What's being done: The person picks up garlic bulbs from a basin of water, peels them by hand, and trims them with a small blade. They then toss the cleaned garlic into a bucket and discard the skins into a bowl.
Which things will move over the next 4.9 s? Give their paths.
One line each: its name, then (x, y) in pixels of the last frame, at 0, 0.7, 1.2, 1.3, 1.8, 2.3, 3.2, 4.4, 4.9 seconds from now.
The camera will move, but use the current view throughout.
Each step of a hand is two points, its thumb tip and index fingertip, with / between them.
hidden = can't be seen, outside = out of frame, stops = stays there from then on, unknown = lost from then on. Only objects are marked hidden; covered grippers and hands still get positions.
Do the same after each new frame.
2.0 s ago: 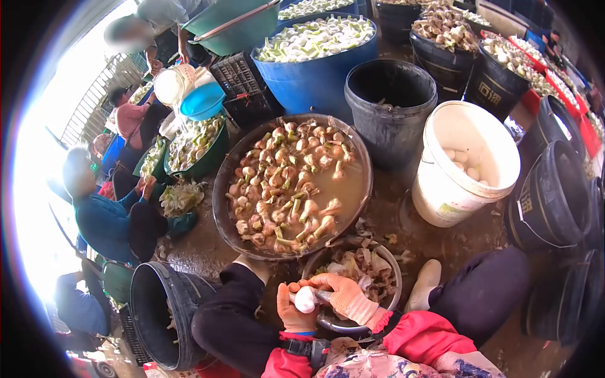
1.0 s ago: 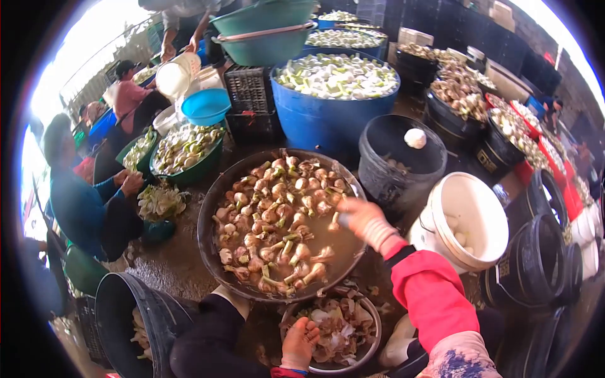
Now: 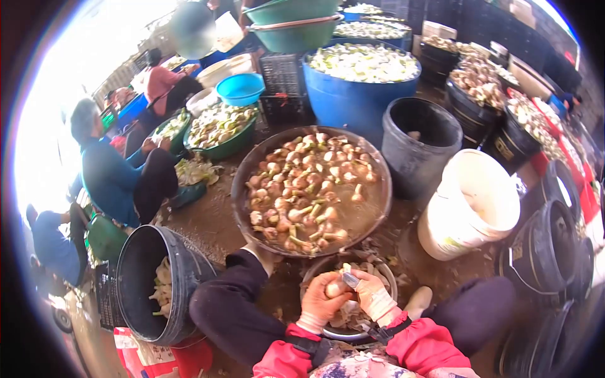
small metal blade: (351, 280) (350, 287) (351, 283) (350, 282) (353, 281) (363, 272) (354, 281) (341, 298) (344, 289)
garlic bulb: (336, 287) (340, 292) (343, 291) (342, 289) (338, 278) (332, 289) (346, 295) (329, 294) (334, 290)
left hand: (349, 295)/(336, 277) (337, 291)/(336, 277) (352, 297)/(339, 276) (354, 295)/(337, 275) (320, 278)/(332, 279) (319, 280)/(330, 278) (349, 296)/(348, 287) (319, 285)/(324, 288) (318, 280)/(326, 279)
right hand: (349, 276)/(342, 271) (348, 284)/(345, 266) (348, 281)/(349, 269) (349, 280)/(350, 267) (355, 280)/(352, 259) (358, 271)/(360, 261) (354, 279)/(352, 266) (337, 300)/(334, 297) (349, 289)/(340, 278)

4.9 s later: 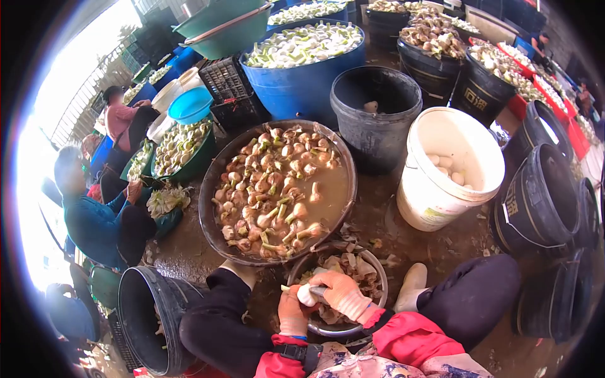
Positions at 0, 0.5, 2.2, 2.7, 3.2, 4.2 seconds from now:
small metal blade: (319, 292) (319, 299) (350, 279) (356, 266) (348, 261) (343, 279)
garlic bulb: (307, 295) (295, 292) hidden hidden hidden hidden
garlic bulb: hidden hidden (316, 227) (316, 227) (316, 224) (331, 283)
left hand: (290, 287)/(299, 284) (272, 285)/(291, 280) unknown
right hand: (324, 291)/(312, 281) (319, 300)/(314, 299) (349, 277)/(341, 272) (352, 263)/(349, 258) (346, 258)/(343, 255) (338, 274)/(335, 261)

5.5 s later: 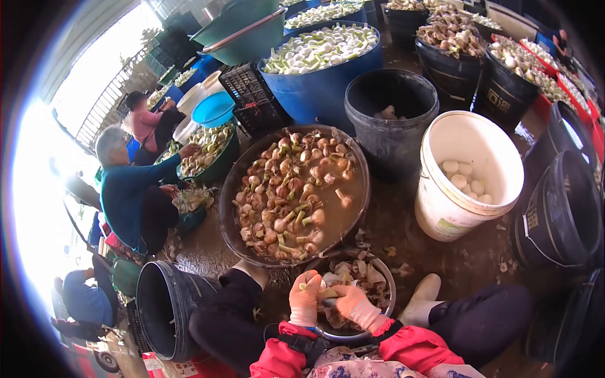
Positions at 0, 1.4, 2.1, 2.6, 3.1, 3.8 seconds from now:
small metal blade: (329, 301) hidden hidden (348, 281) (355, 281) (345, 284)
garlic bulb: (314, 289) (316, 245) hidden hidden hidden hidden
garlic bulb: hidden hidden (349, 215) (340, 286) (344, 287) (329, 276)
left hand: (317, 278)/(317, 273) (310, 238)/(313, 237) (355, 207)/(353, 209) (344, 295)/(347, 268) (344, 292)/(331, 265) (314, 271)/(323, 267)
right hand: (330, 303)/(324, 297) (348, 299)/(339, 293) (355, 269)/(352, 262) (346, 278)/(345, 267) (353, 281)/(347, 265) (342, 280)/(339, 275)

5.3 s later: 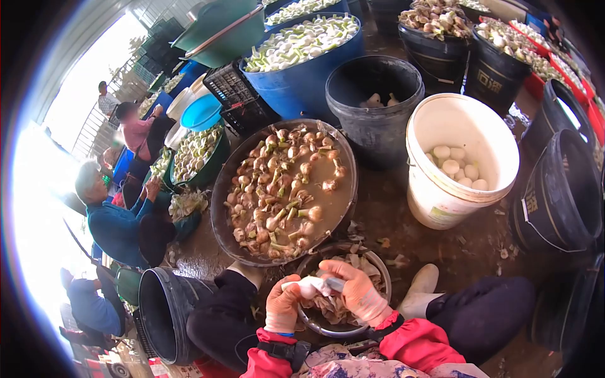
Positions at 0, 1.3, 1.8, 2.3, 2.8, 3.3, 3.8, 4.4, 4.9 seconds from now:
small metal blade: (334, 283) (338, 271) (338, 277) (338, 280) (327, 290) (319, 300) (337, 283) (367, 258) hidden
garlic bulb: hidden (322, 223) (320, 285) (313, 280) (308, 283) (305, 284) (308, 301) (287, 280) (398, 127)
left hand: (294, 287)/(294, 279) (327, 219)/(323, 209) (333, 291)/(325, 268) (292, 275)/(304, 266) (284, 262)/(308, 265) (306, 277)/(302, 271) (293, 291)/(306, 281) (268, 276)/(285, 273) (323, 173)/(333, 169)
right hand: (329, 276)/(325, 264) (341, 271)/(336, 262) (334, 271)/(334, 258) (336, 279)/(332, 259) (326, 290)/(320, 283) (325, 297)/(316, 291) (338, 286)/(332, 270) (359, 254)/(354, 245) (326, 306)/(314, 301)

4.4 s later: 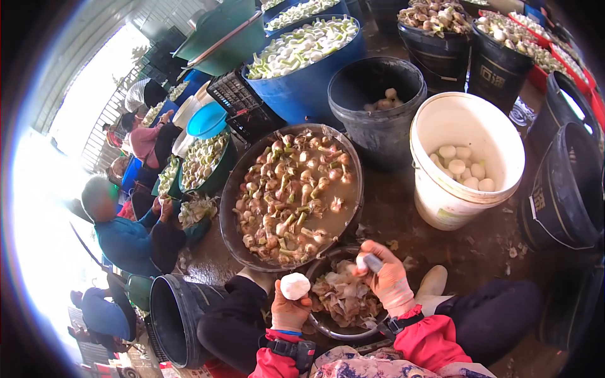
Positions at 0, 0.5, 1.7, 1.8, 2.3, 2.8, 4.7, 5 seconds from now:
small metal blade: (372, 263) hidden hidden (343, 288) (336, 288) (331, 295) (335, 283) (344, 274)
garlic bulb: (295, 285) (403, 131) (454, 142) stops
garlic bulb: hidden hidden (338, 290) (335, 293) (326, 289) (315, 288) (369, 82) (392, 94)
left hand: (276, 282)/(292, 279) (326, 180)/(336, 175) (344, 300)/(339, 276) (340, 297)/(326, 271) (323, 291)/(319, 277) (315, 284)/(309, 277) (349, 184)/(348, 179) (342, 225)/(342, 221)
right hand: (365, 259)/(360, 251) (334, 310)/(322, 305) (338, 284)/(336, 271) (341, 284)/(337, 272) (332, 286)/(329, 274) (329, 291)/(322, 282) (343, 289)/(328, 276) (345, 274)/(341, 267)

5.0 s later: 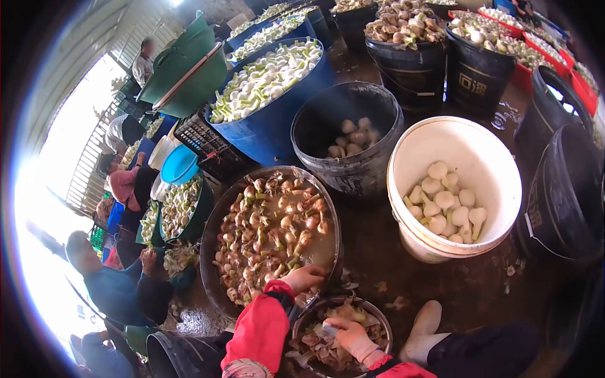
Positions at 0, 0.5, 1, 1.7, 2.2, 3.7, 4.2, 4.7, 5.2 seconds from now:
small metal blade: (330, 330) (321, 346) (327, 352) (316, 350) (329, 345) (330, 348) (332, 332) (339, 335) (332, 328)
garlic bulb: hidden (305, 351) (309, 353) (294, 351) (310, 353) (292, 171) (350, 132) stops
left hand: (322, 279)/(323, 273) (286, 355)/(297, 339) (296, 359)/(301, 342) (293, 360)/(290, 347) (298, 365)/(304, 350) (271, 225)/(284, 218) (319, 267)/(320, 256) (309, 302)/(296, 295) (286, 323)/(279, 306)
right hand: (331, 330)/(326, 322) (326, 347)/(313, 331) (330, 350)/(314, 334) (320, 351)/(315, 333) (330, 342)/(323, 326) (332, 349)/(323, 338) (337, 332)/(329, 322) (343, 336)/(336, 323) (328, 328)/(326, 317)

